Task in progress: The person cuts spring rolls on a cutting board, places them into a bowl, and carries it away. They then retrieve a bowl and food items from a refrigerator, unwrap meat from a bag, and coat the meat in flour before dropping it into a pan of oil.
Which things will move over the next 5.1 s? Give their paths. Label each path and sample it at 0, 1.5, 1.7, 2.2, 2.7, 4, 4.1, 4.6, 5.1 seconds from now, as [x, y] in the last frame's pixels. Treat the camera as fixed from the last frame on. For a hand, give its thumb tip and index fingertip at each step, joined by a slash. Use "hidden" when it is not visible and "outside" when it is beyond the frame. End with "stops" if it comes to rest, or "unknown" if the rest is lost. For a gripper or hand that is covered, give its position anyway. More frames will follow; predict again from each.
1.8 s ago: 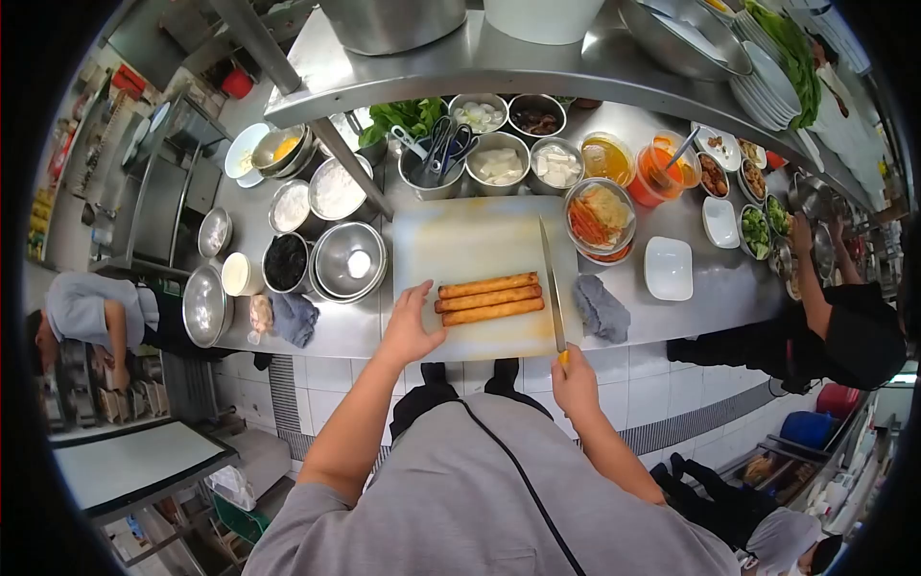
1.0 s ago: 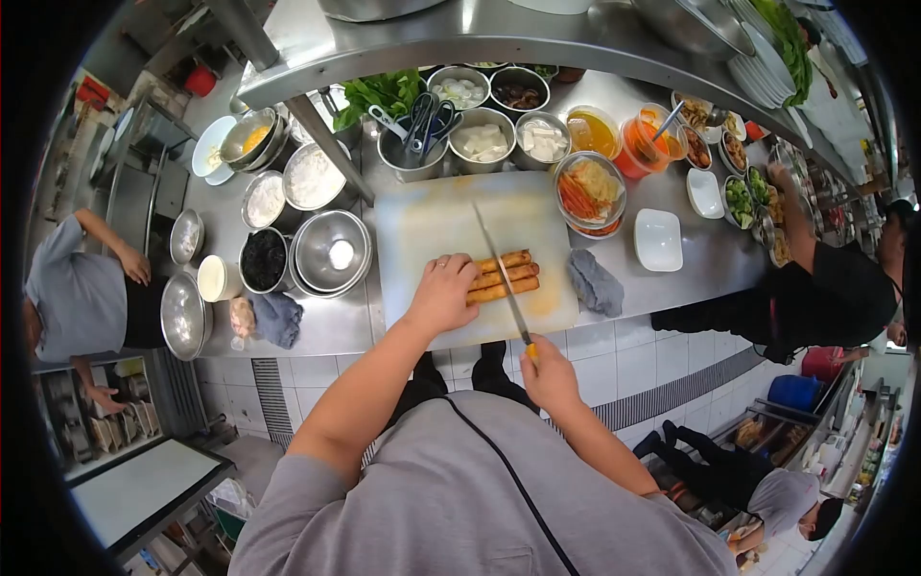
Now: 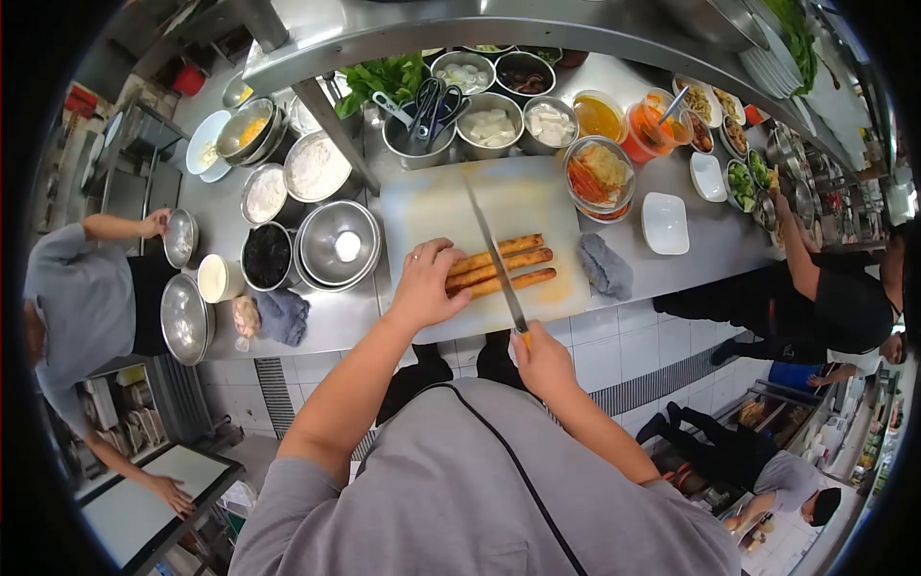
yellow-handled knife: [499, 265] [482, 277] [476, 282] [474, 274] [488, 263] [525, 265] [530, 265] [579, 335] [581, 317]
fried spring rolls: [497, 268] [500, 271] [499, 270] [495, 265] [515, 263] [549, 248] [580, 246] [728, 239] [728, 239]
white square dish: [665, 223] [665, 223] [665, 223] [665, 223] [665, 223] [665, 223] [665, 223] [669, 224] [602, 218]
left hand: [465, 286]/[462, 254] [449, 305]/[445, 280] [462, 295]/[464, 271] [459, 289]/[463, 273] [474, 291]/[477, 264] [525, 272]/[525, 257] [545, 261]/[545, 249] [659, 236]/[657, 235] [577, 246]/[586, 236]
right hand: [517, 336]/[529, 333] [513, 349]/[526, 346] [502, 354]/[515, 351] [486, 330]/[497, 326] [502, 332]/[515, 326] [541, 328]/[554, 328] [546, 331]/[560, 330] [598, 374]/[604, 375] [615, 355]/[612, 364]

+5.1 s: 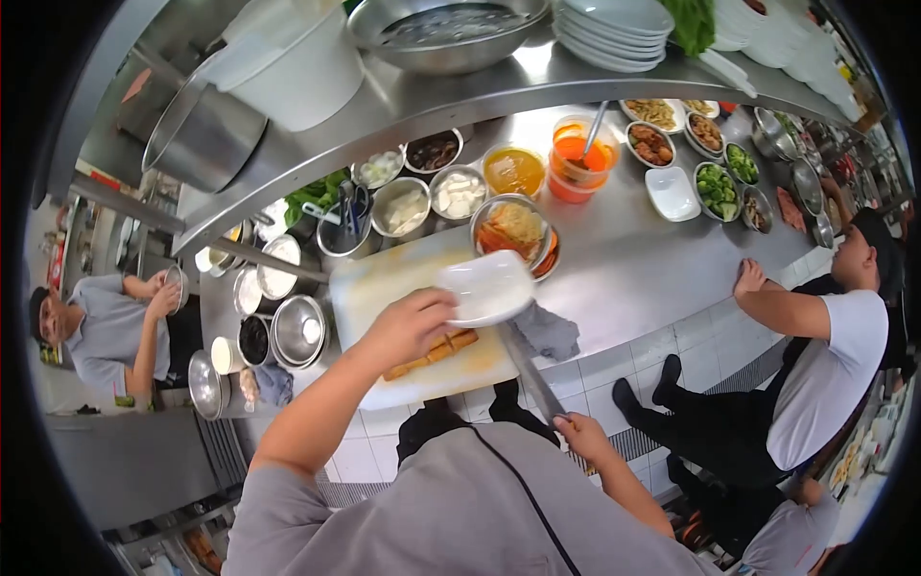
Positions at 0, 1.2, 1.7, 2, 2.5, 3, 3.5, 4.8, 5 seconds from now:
yellow-handled knife: [532, 377] [488, 379] [462, 420] [458, 377] [495, 300] stops
fried spring rolls: [432, 351] [357, 362] [324, 365] [284, 370] [338, 332] [355, 337] [352, 352] [352, 265] [354, 271]
white square dish: [486, 289] [392, 279] stops
left hand: [447, 327]/[449, 318] [400, 296]/[387, 288] [376, 374]/[367, 361] [366, 342]/[357, 327] [402, 286]/[395, 266] [407, 370]/[395, 348] [405, 377]/[401, 355] [378, 292]/[370, 269] [381, 296]/[372, 268]
right hand: [557, 417]/[561, 424] [494, 405]/[509, 422] [459, 440]/[475, 452] [451, 409]/[470, 415] [507, 368]/[510, 338] [441, 360]/[426, 340] [433, 370]/[421, 349] [408, 283]/[402, 266] [414, 274]/[410, 246]

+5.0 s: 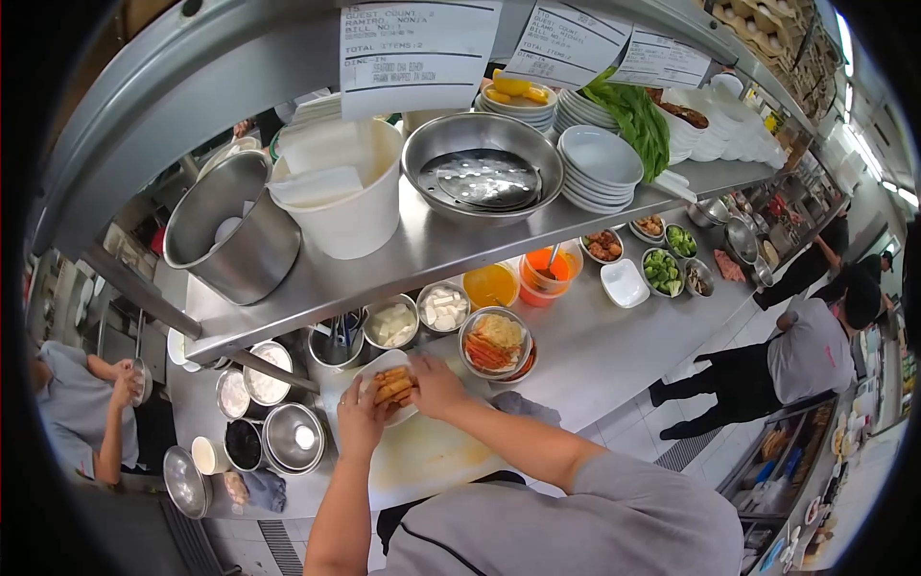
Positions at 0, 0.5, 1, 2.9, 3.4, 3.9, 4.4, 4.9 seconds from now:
fried spring rolls: [393, 387] [405, 421] [581, 564] hidden hidden hidden hidden hidden
white square dish: [389, 389] [406, 419] [582, 565] hidden hidden hidden hidden hidden
grey cloth: [527, 409] [527, 409] [527, 409] [527, 409] [523, 407] [415, 403] [515, 410] [529, 413]
left hand: [383, 404]/[374, 379] [388, 426]/[367, 383] [522, 488]/[533, 449] [483, 560]/[487, 537] [342, 558]/[331, 540] [239, 499]/[222, 485] [245, 497]/[233, 492] [252, 496]/[247, 500]
right hand: [413, 384]/[407, 358] [440, 424]/[442, 403] outside/[595, 566] outside [533, 408]/[540, 394] [410, 429]/[408, 408] [504, 436]/[501, 421] [310, 426]/[312, 411]

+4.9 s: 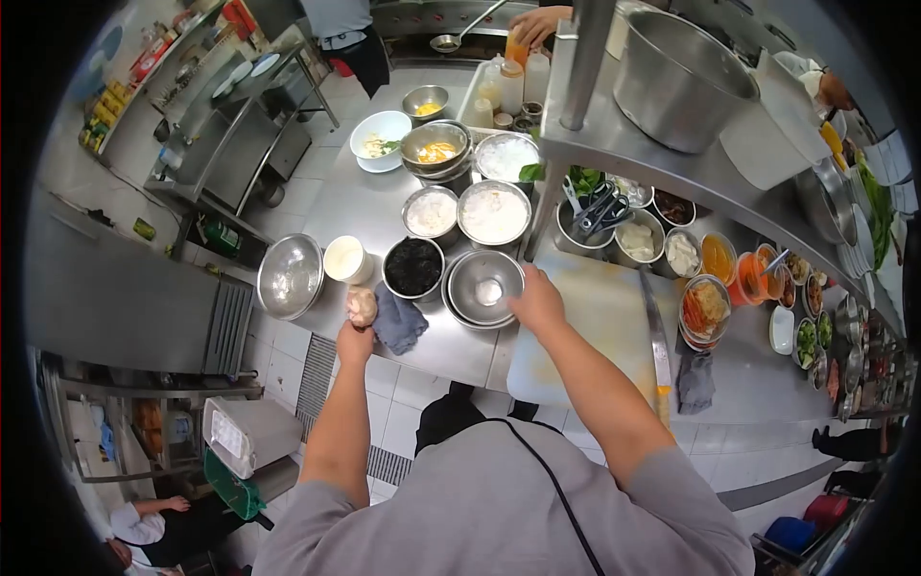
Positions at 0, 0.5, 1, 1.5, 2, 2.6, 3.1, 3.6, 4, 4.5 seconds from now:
small steel bowl: [485, 285] [570, 273] [597, 346] [592, 370] [575, 378] [401, 347] [268, 331] [209, 307] [224, 285] [194, 286]
refrigerator door: [129, 288] [129, 288] [129, 288] [129, 288] [129, 288] [129, 288] [129, 288] [129, 288] [83, 259] [77, 379]
left hand: [369, 324]/[359, 325] [363, 326]/[358, 326] [362, 328]/[358, 327] [355, 323]/[351, 323] [389, 330]/[377, 315] [363, 321]/[362, 313] [210, 382]/[195, 369] [89, 260]/[81, 257] [85, 231]/[82, 235] [73, 406]/[68, 394]
right hand: [519, 286]/[528, 273] [597, 300]/[596, 302] [611, 370]/[615, 366] [595, 395]/[598, 398] [587, 404]/[591, 401] [423, 369]/[439, 372] [277, 326]/[282, 321] [211, 304]/[214, 301] [226, 288]/[230, 288] [193, 276]/[193, 267]

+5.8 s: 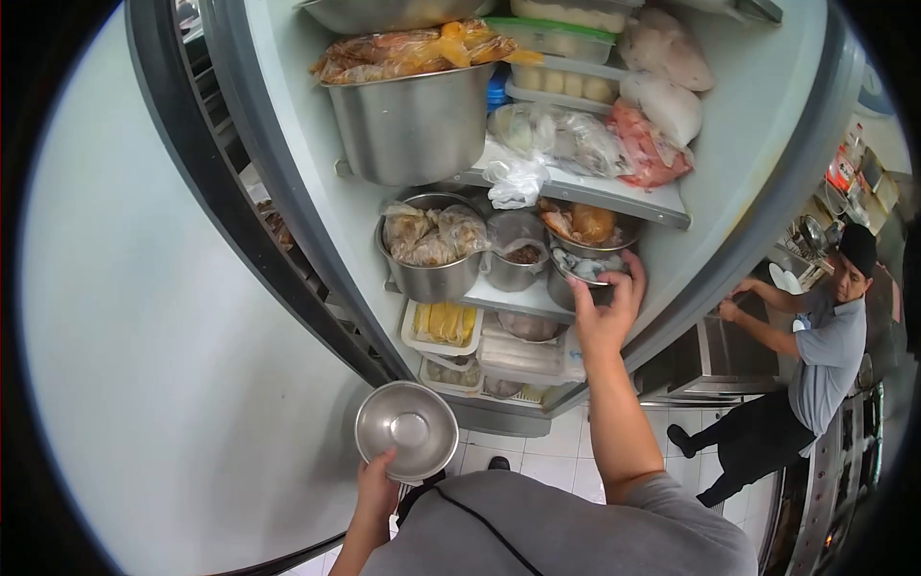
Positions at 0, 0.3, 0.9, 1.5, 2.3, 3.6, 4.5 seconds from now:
small steel bowl: [406, 431] [407, 402] [409, 393] [487, 354] [528, 335] [517, 345] [517, 347]
stacked steel bowls of seafood: [590, 245] [548, 233] [412, 205] [422, 209] stops
handful of white food slices: hidden hidden [559, 254] hidden hidden [499, 339] [501, 346]
left hand: [386, 445]/[388, 430] [386, 418]/[389, 403] [389, 405]/[393, 391] [460, 357]/[464, 347] [500, 331]/[503, 325] [479, 330]/[497, 334] [477, 331]/[496, 337]
right hand: [573, 275]/[603, 274] [548, 267]/[582, 258] [425, 228]/[458, 209] [551, 254]/[571, 249] [543, 262]/[563, 270] [573, 184]/[575, 171] [587, 184]/[592, 174]

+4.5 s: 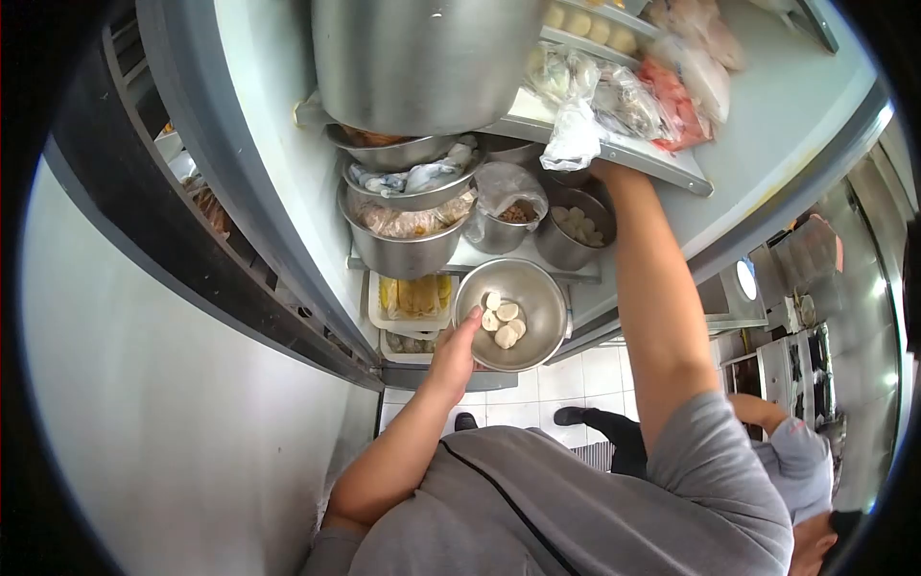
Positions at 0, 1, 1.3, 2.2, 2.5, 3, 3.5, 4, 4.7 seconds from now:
small steel bowl: [509, 314] [525, 318] [518, 350] outside stops
refrigerator door: [173, 403] [173, 403] [173, 403] [173, 403] [173, 403] [448, 542] outside stops
handful of white food slices: [502, 320] [521, 325] [519, 349] outside stops
left hand: [473, 305]/[486, 307] [495, 305]/[505, 304] [513, 319]/[522, 320] [456, 474]/[449, 466] [473, 515]/[466, 503] [441, 534]/[436, 518] outside outside outside
right hand: [571, 133]/[574, 122] [558, 119]/[567, 102] [607, 331]/[621, 327] outside outside outside outside outside unknown

